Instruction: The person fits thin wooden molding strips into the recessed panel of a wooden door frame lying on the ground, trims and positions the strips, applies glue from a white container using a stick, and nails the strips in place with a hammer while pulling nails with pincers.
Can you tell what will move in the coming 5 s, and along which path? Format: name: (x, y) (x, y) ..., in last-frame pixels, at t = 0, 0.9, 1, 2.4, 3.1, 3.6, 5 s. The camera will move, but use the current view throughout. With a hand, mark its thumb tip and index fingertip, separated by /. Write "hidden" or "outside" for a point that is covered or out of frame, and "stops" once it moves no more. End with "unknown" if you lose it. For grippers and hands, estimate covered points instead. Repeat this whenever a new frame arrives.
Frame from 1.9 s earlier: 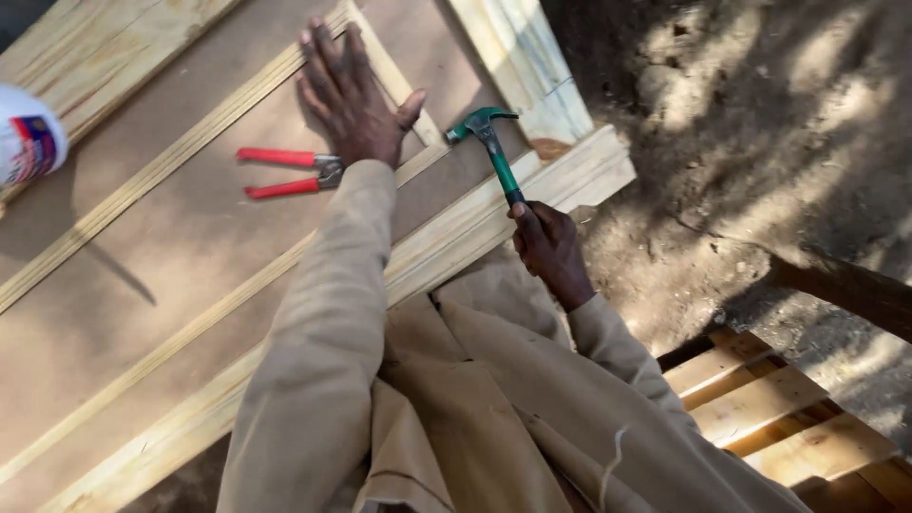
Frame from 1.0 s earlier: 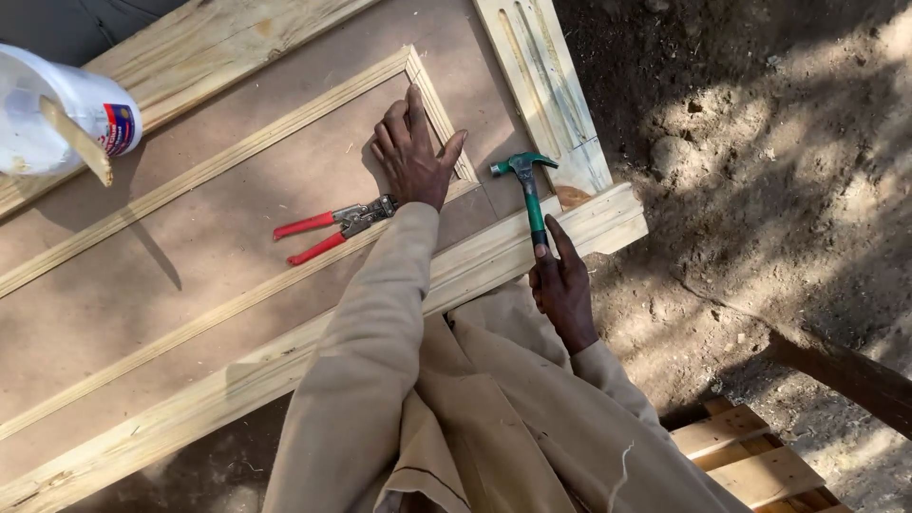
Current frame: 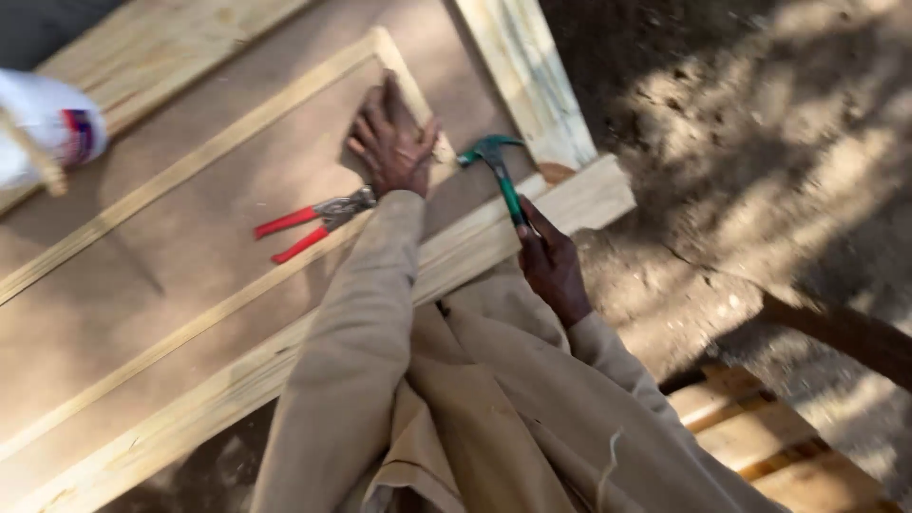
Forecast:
green claw hammer: (509, 194) (529, 152) (511, 129) (523, 174) (496, 221) stops
short mitered wooden molding strip: (413, 95) (423, 100) (421, 101) (414, 88) (293, 230) (162, 316) (126, 312)
flat wooden glue stick: (31, 150) (31, 150) (31, 150) (31, 150) outside outside (59, 149)
left hand: (440, 121)/(387, 76) (454, 142)/(402, 84) (453, 145)/(423, 96) (432, 110)/(408, 105) (289, 232)/(299, 216) (142, 326)/(143, 297) (96, 324)/(86, 290)
right hand: (523, 227)/(518, 199) (544, 189)/(541, 155) (526, 167)/(521, 132) (523, 216)/(538, 202) (44, 159)/(40, 162) outside (73, 156)/(112, 151)

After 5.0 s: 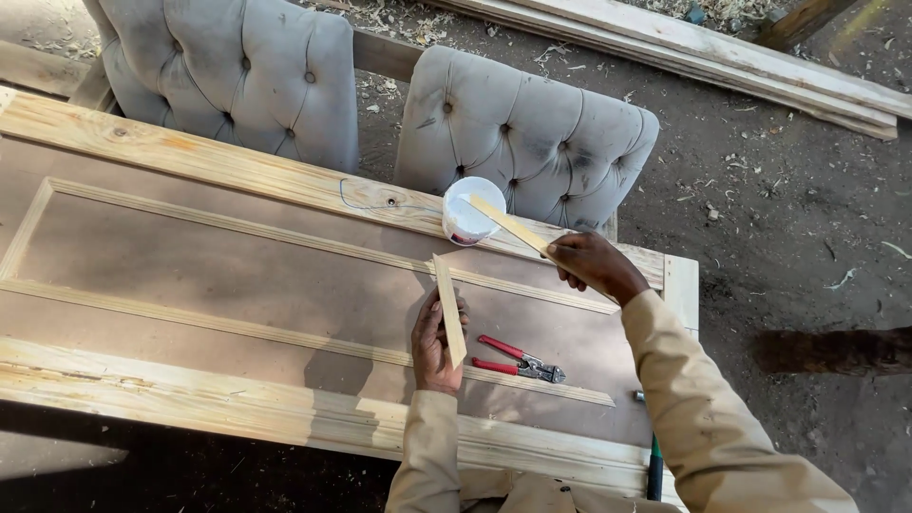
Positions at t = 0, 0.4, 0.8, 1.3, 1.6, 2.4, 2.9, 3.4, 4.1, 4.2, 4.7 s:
short mitered wooden molding strip: (450, 311) (456, 278) (469, 287) (496, 298) (503, 298) (517, 297) (539, 300) (538, 298) (435, 378) (417, 387) (414, 361)
flat wooden glue stick: (539, 244) (557, 260) (564, 280) (596, 285) (595, 320) (597, 370) (605, 384) (604, 405) (539, 215) (529, 212) (521, 228)
left hand: (438, 302)/(443, 286) (446, 274)/(453, 254) (459, 275)/(470, 254) (493, 281)/(504, 262) (500, 284)/(512, 263) (515, 283)/(524, 271) (539, 287)/(545, 268) (538, 282)/(542, 270) (431, 365)/(434, 358) (411, 373)/(420, 363) (409, 349)/(419, 333)
right hand: (555, 252)/(547, 258) (580, 273)/(566, 277) (589, 294)/(579, 285) (625, 307)/(617, 289) (626, 342)/(615, 320) (642, 402)/(632, 378) (641, 422)/(633, 397) (659, 443)/(645, 417) (534, 212)/(527, 216) (521, 207)/(513, 209) (535, 227)/(530, 239)

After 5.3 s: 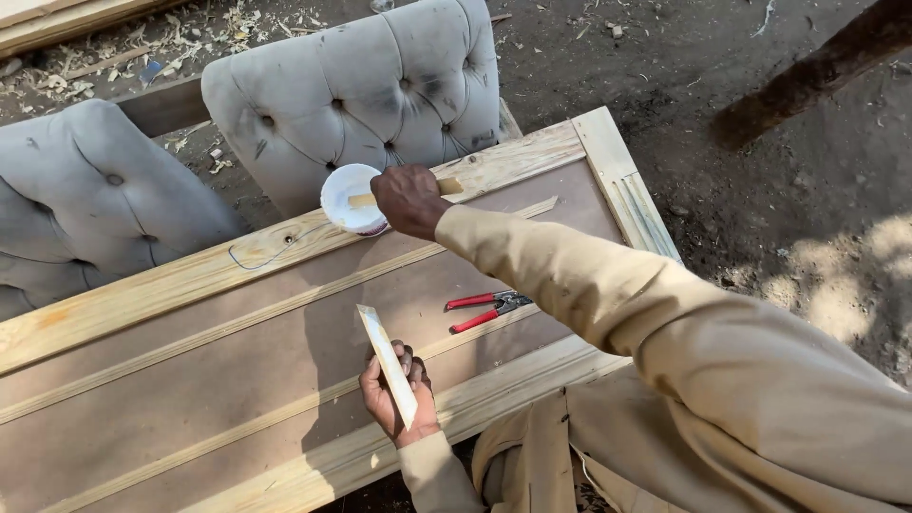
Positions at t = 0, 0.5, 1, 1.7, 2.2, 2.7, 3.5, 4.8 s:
short mitered wooden molding strip: (388, 366) (387, 365) (385, 358) (353, 306) (354, 306) (359, 290) (384, 281) (430, 291)
flat wooden glue stick: (406, 194) (415, 187) (427, 198) (445, 205) (454, 188) (455, 279) (486, 328) (532, 259)
left hand: (379, 357)/(382, 342) (375, 359)/(376, 350) (374, 355)/(376, 342) (338, 305)/(343, 287) (341, 303)/(348, 294) (344, 289)/(346, 267) (371, 274)/(372, 257) (419, 283)/(427, 261)
right hand: (400, 195)/(390, 199) (400, 186)/(406, 188) (423, 192)/(429, 194) (467, 208)/(463, 208) (490, 198)/(482, 194) (496, 274)/(479, 266) (549, 316)/(521, 311) (584, 267)/(563, 250)

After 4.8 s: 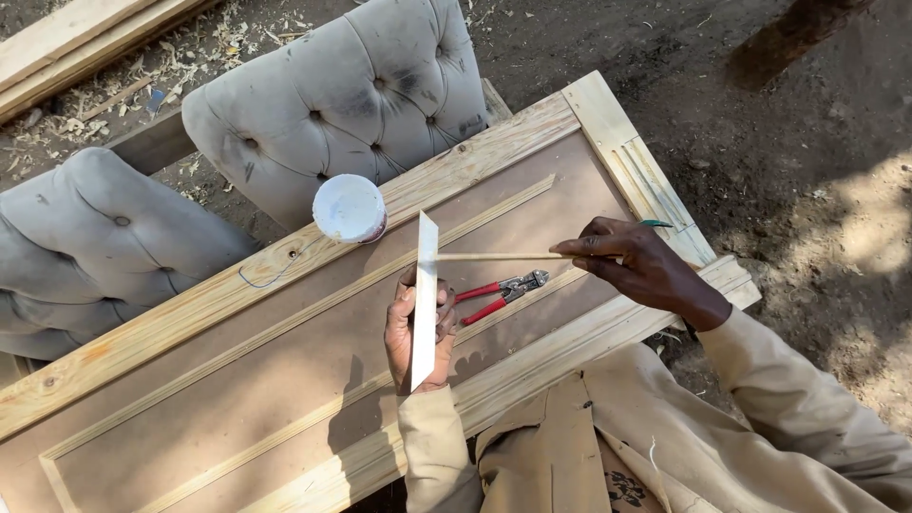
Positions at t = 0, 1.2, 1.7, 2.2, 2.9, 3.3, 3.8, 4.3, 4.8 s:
short mitered wooden molding strip: (425, 301) (433, 303) (444, 309) (417, 283) (378, 274) (360, 284) (347, 293) (343, 290) (328, 300)
flat wooden glue stick: (523, 256) (526, 246) (533, 244) (546, 262) (504, 309) (496, 324) (487, 320) (490, 299) (498, 280)
left hand: (413, 294)/(418, 271) (421, 305)/(433, 307) (434, 302)/(438, 281) (402, 272)/(404, 249) (362, 268)/(373, 266) (344, 282)/(356, 284) (333, 296)/(343, 297) (329, 290)/(329, 280) (309, 308)/(304, 293)
right hand: (577, 259)/(554, 244) (578, 263)/(563, 241) (593, 254)/(574, 231) (598, 283)/(578, 265) (550, 343)/(535, 320) (545, 350)/(529, 326) (528, 346)/(512, 324) (534, 324)/(517, 306) (541, 284)/(514, 274)

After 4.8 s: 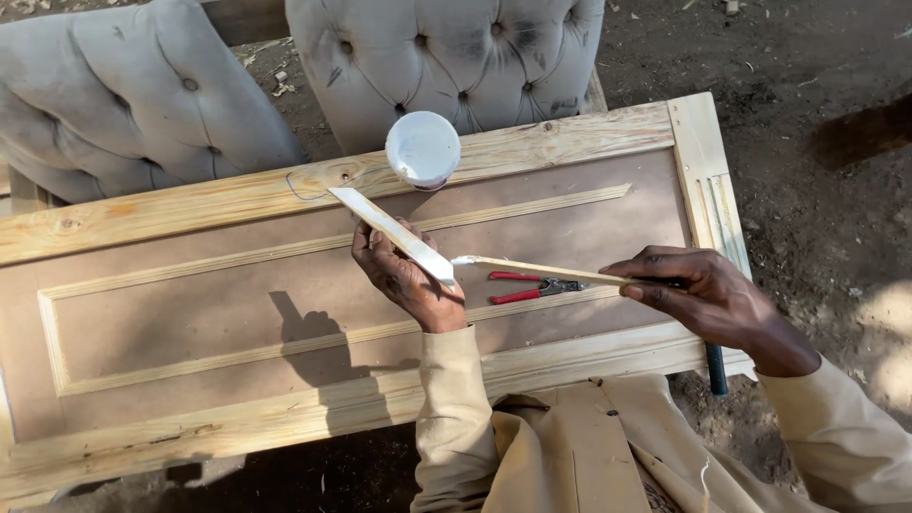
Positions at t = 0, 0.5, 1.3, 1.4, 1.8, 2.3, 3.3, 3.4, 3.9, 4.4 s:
green claw hammer: (714, 352) (714, 352) (721, 294) (720, 300) (700, 304) (722, 298) (738, 292) stops
short mitered wooden molding strip: (393, 235) (374, 283) (620, 247) (640, 239) (650, 222) (636, 222) (650, 227) stops
flat wooden glue stick: (563, 272) (559, 165) (496, 136) stops
left hand: (376, 237)/(370, 220) (364, 281)/(345, 280) (625, 248)/(606, 243) (644, 242)/(626, 231) (635, 221)/(624, 219) (644, 225)/(625, 216) (654, 230)/(642, 220) stops
right hand: (627, 291)/(597, 272) (566, 177)/(534, 171) (702, 305)/(723, 289) (700, 316)/(723, 299) (695, 319)/(699, 322) (710, 314)/(714, 314) (728, 298)/(729, 297) stops

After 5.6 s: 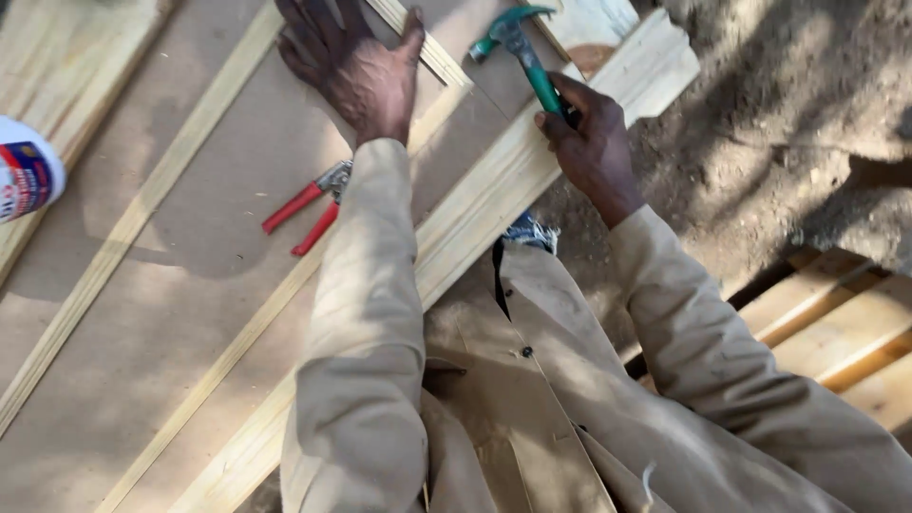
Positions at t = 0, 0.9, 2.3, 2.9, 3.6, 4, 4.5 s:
green claw hammer: (543, 88) (548, 81) outside outside outside outside outside
short mitered wooden molding strip: (406, 29) (406, 24) outside (389, 5) (386, 0) (389, 1) (393, 5)
left hand: (413, 15)/outside (416, 2)/outside outside (415, 2)/outside (418, 10)/outside outside (418, 12)/outside
right hand: (541, 113)/(546, 77) (546, 103)/(539, 76) outside outside (463, 1)/outside outside (461, 6)/outside

